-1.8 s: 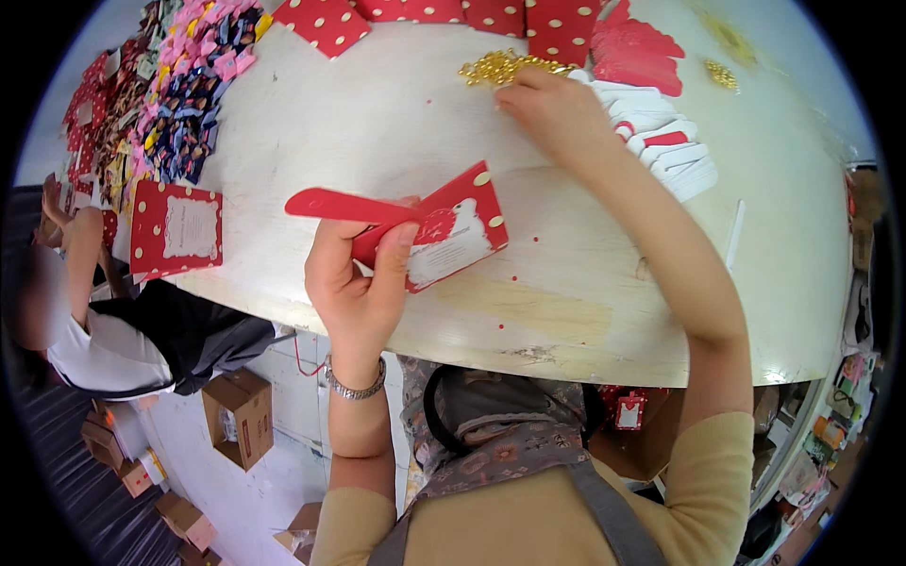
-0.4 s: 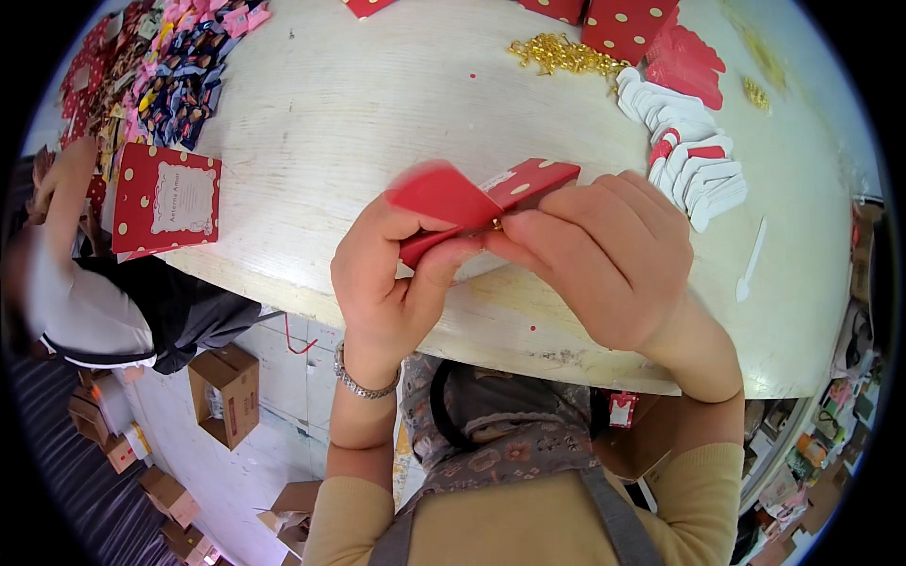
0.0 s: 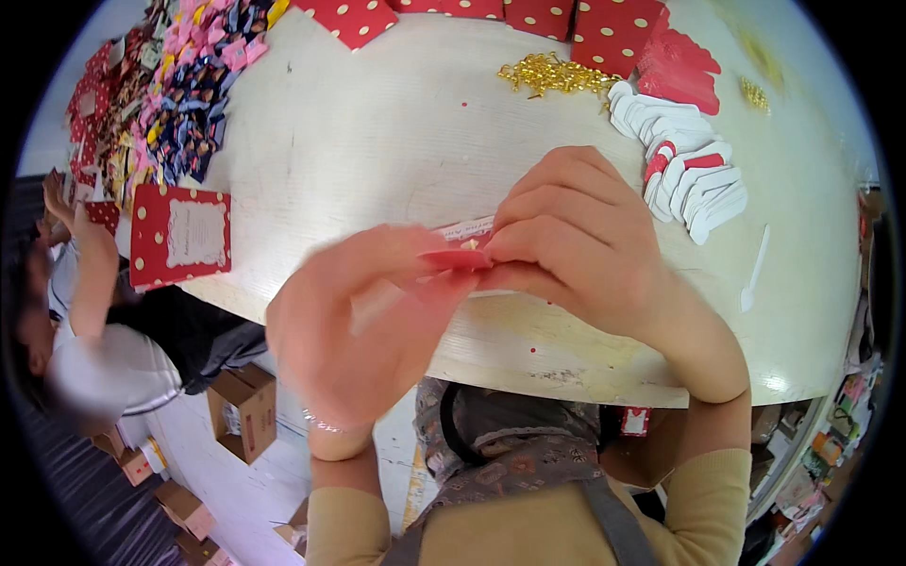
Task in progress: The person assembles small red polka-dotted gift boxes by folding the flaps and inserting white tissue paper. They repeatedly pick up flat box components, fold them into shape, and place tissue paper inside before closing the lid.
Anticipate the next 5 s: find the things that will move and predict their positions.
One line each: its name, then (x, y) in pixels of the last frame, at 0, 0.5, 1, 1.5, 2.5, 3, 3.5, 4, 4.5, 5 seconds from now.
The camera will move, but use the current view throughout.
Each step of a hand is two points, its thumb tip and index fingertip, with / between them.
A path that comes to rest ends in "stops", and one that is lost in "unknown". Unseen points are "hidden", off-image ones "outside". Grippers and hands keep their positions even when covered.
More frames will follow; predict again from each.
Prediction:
red polka-dot gift box: (467, 241) (440, 255) (442, 253) (447, 267) (489, 303) (490, 314) (684, 482) hidden hidden hidden
red paper handle strip: (453, 260) (434, 280) (442, 276) (452, 323) (459, 313) (484, 279) hidden hidden hidden hidden
gold split pin: (471, 246) (469, 257) (467, 269) (465, 284) hidden hidden hidden hidden hidden hidden
red polka-dot gift box: (181, 235) (181, 235) (181, 235) (181, 235) (181, 235) (181, 235) (226, 112) (401, 263) (466, 273) (492, 265)
left hand: (453, 278)/(432, 266) (410, 259)/(419, 235) (435, 259)/(415, 245) (440, 326)/(439, 316) (474, 320)/(452, 299) (488, 300)/(473, 293) (225, 118)/(191, 112) (444, 366)/(325, 316) (402, 281)/(389, 236) (422, 206)/(392, 171)
right hand: (496, 283)/(514, 246) (477, 301)/(512, 272) (481, 309)/(516, 278) (493, 315)/(509, 281) (495, 324)/(505, 293) (496, 310)/(517, 291) (676, 424)/(678, 388) (485, 316)/(517, 277) (510, 286)/(543, 257) (528, 211)/(548, 189)

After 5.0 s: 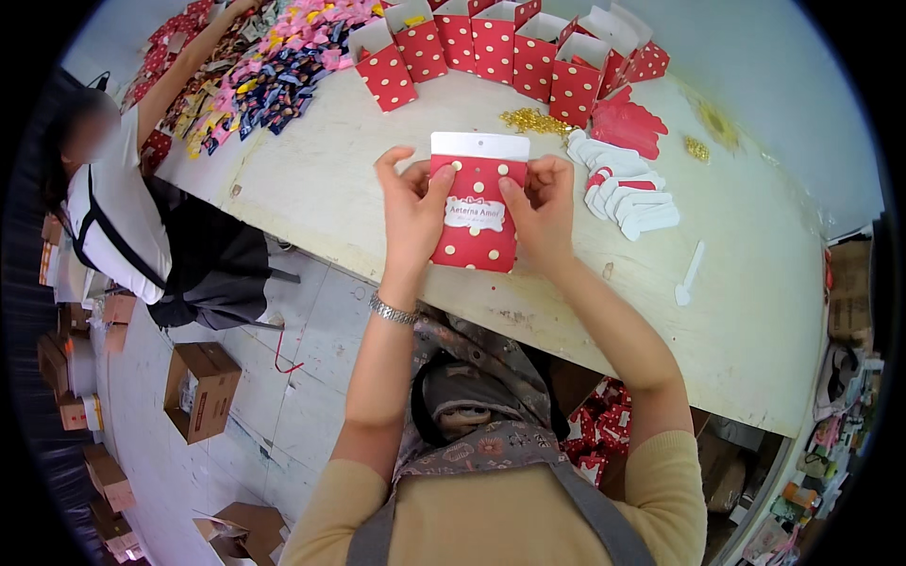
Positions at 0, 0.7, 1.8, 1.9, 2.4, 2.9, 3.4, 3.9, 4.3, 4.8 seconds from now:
red polka-dot gift box: (476, 207) (472, 223) (475, 223) (479, 205) (484, 201) (455, 196) (454, 201) (457, 199) (448, 219) (441, 220)
red paper handle strip: (689, 273) (689, 273) (689, 273) (689, 273) (689, 273) (692, 254) (442, 141) (429, 165) (416, 181) (404, 185)
left hand: (440, 168)/(427, 149) (444, 172)/(454, 173) (452, 190)/(430, 171) (460, 205)/(429, 178) (456, 180)/(455, 171) (424, 171)/(428, 167) (433, 169)/(434, 163) (437, 177)/(428, 177) (428, 198)/(417, 200) (423, 205)/(414, 201)
right hand: (503, 181)/(517, 172) (506, 191)/(498, 193) (494, 209)/(493, 186) (493, 216)/(497, 185) (601, 231)/(595, 218) (686, 284)/(687, 276) (456, 178)/(459, 172) (574, 153)/(570, 144) (570, 145)/(571, 144) (463, 232)/(458, 215)

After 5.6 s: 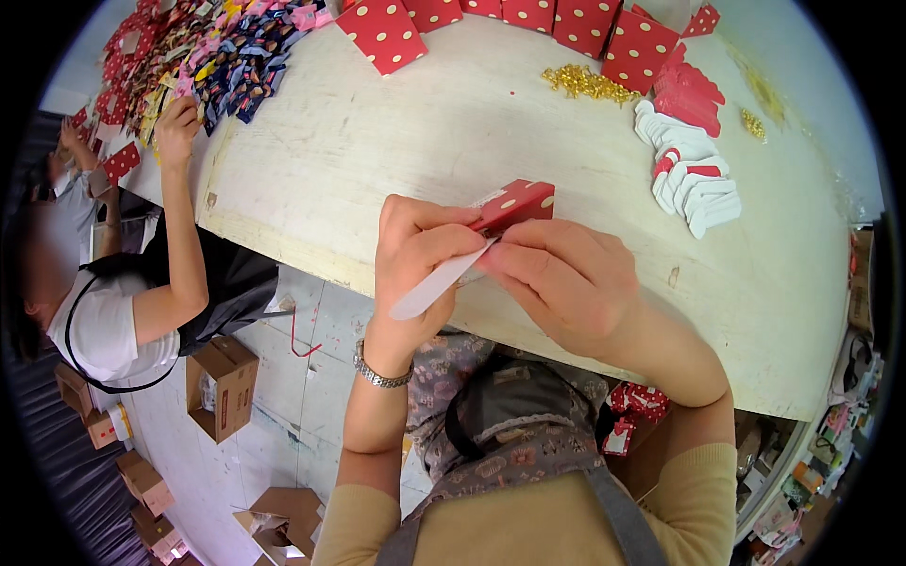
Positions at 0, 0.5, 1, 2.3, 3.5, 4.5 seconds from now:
red polka-dot gift box: (507, 212) (499, 215) (497, 220) (484, 217) (482, 216) (477, 220)
red paper handle strip: (442, 279) (442, 252) (443, 280) (449, 249) (463, 234) (465, 267)
gold split pin: (494, 239) (493, 246) hidden hidden hidden (475, 241)
left hand: (478, 249)/(478, 234) (489, 259)/(475, 236) (498, 271)/(480, 242) (492, 270)/(482, 255) (437, 242)/(440, 220) (465, 265)/(462, 247)
right hand: (508, 275)/(503, 250) (512, 275)/(502, 256) (539, 277)/(524, 258) (507, 268)/(513, 234) (490, 260)/(514, 238) (497, 266)/(502, 241)

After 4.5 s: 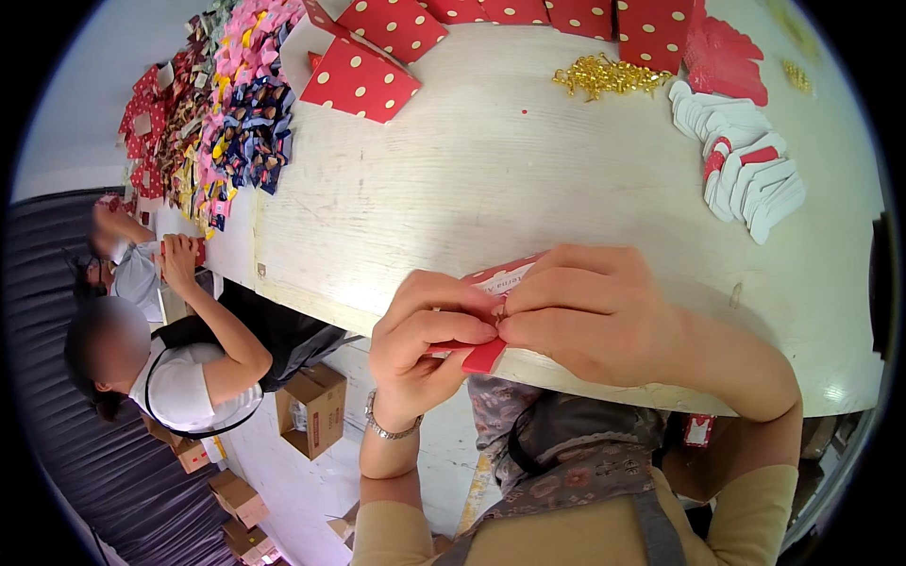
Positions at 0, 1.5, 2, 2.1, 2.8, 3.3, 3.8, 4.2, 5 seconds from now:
red polka-dot gift box: (498, 290) (648, 444) hidden hidden hidden hidden hidden hidden hidden
red paper handle strip: (483, 355) (658, 399) hidden hidden hidden hidden hidden hidden hidden
red polka-dot gift box: (357, 79) (357, 79) (483, 230) (499, 244) (538, 256) (544, 252) (548, 255) (550, 270) (537, 258)
left hand: (497, 331)/(486, 322) (485, 272)/(440, 203) (543, 335)/(447, 302) (509, 348)/(396, 300) (471, 257)/(478, 264) (480, 240)/(496, 230) (463, 262)/(484, 229) (478, 269)/(489, 250) (478, 257)/(449, 232)
right hand: (523, 339)/(521, 321) (671, 418)/(670, 403) (545, 324)/(576, 267) (550, 330)/(577, 273) (570, 272)/(590, 255) (579, 243)/(586, 232) (576, 256)/(569, 243) (578, 245)/(562, 244) (580, 286)/(568, 244)

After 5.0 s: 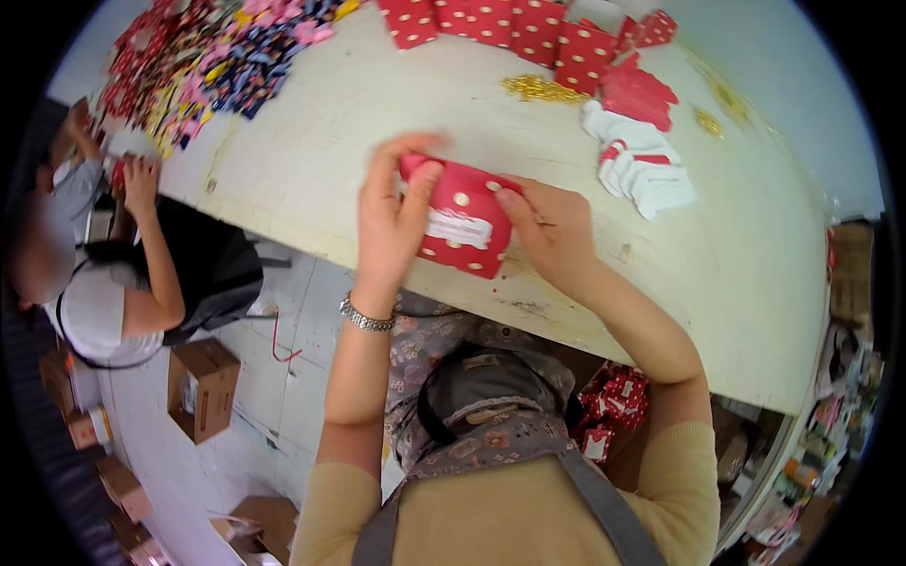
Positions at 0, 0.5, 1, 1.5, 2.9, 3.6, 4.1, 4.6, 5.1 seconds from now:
red polka-dot gift box: (459, 216) (454, 193) (455, 201) (459, 196) (462, 194) (472, 194) (472, 189) (470, 184) (480, 176)
red paper handle strip: hidden hidden (713, 212) (415, 149) (419, 175) (428, 175) (438, 166) (443, 169) (458, 183)
gold split pin: hidden hidden hidden hidden hidden (494, 236) (516, 245) hidden hidden
left hand: (428, 160)/(411, 142) (419, 160)/(418, 148) (434, 179)/(439, 167) (431, 174)/(438, 163) (452, 193)/(438, 179) (461, 185)/(442, 176) (453, 189)/(430, 168) (462, 196)/(443, 171) (454, 189)/(454, 172)
right hand: (498, 204)/(492, 176) (569, 214)/(570, 194) (723, 230)/(724, 228) (471, 193)/(471, 187) (496, 194)/(507, 187) (517, 265)/(512, 250) (530, 270)/(518, 254) (485, 200)/(474, 188) (483, 204)/(472, 190)

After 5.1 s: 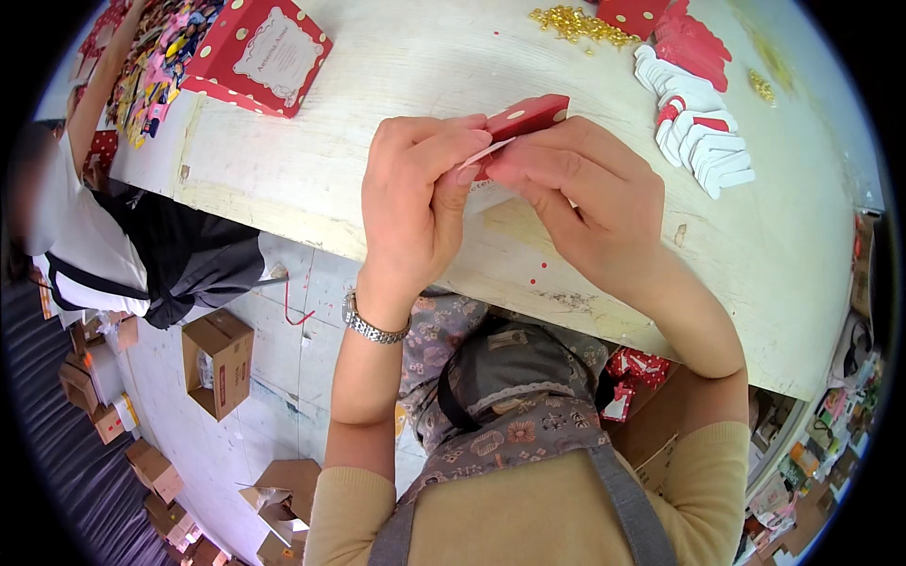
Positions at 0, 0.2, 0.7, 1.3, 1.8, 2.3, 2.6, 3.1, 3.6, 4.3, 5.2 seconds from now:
red polka-dot gift box: (512, 139) (515, 134) (495, 141) (491, 181) (452, 170) (459, 160) (452, 161) (468, 167) (472, 184) (520, 239) hidden
red paper handle strip: (484, 153) (530, 192) (534, 143) (452, 81) (418, 201) (430, 223) (442, 240) (459, 237) (480, 202) (516, 239) hidden
red polka-dot gift box: (262, 55) (262, 55) (262, 55) (262, 55) (262, 55) (262, 55) (262, 55) (262, 55) (262, 55) (262, 55) (435, 128)
left hand: (479, 158)/(478, 136) (482, 171)/(482, 159) (490, 169)/(461, 160) (447, 116)/(474, 96) (407, 194)/(412, 167) (429, 222)/(442, 187) (444, 220)/(443, 202) (464, 234)/(446, 216) (469, 211)/(450, 188) (493, 229)/(452, 145) (387, 128)/(365, 81)
right hand: (520, 181)/(507, 165) (524, 188)/(515, 167) (527, 175)/(528, 148) (493, 171)/(504, 144) (473, 219)/(486, 198) (476, 220)/(486, 196) (471, 223)/(485, 191) (497, 223)/(511, 211) (494, 206)/(515, 199) (562, 245)/(575, 211) (474, 177)/(506, 135)

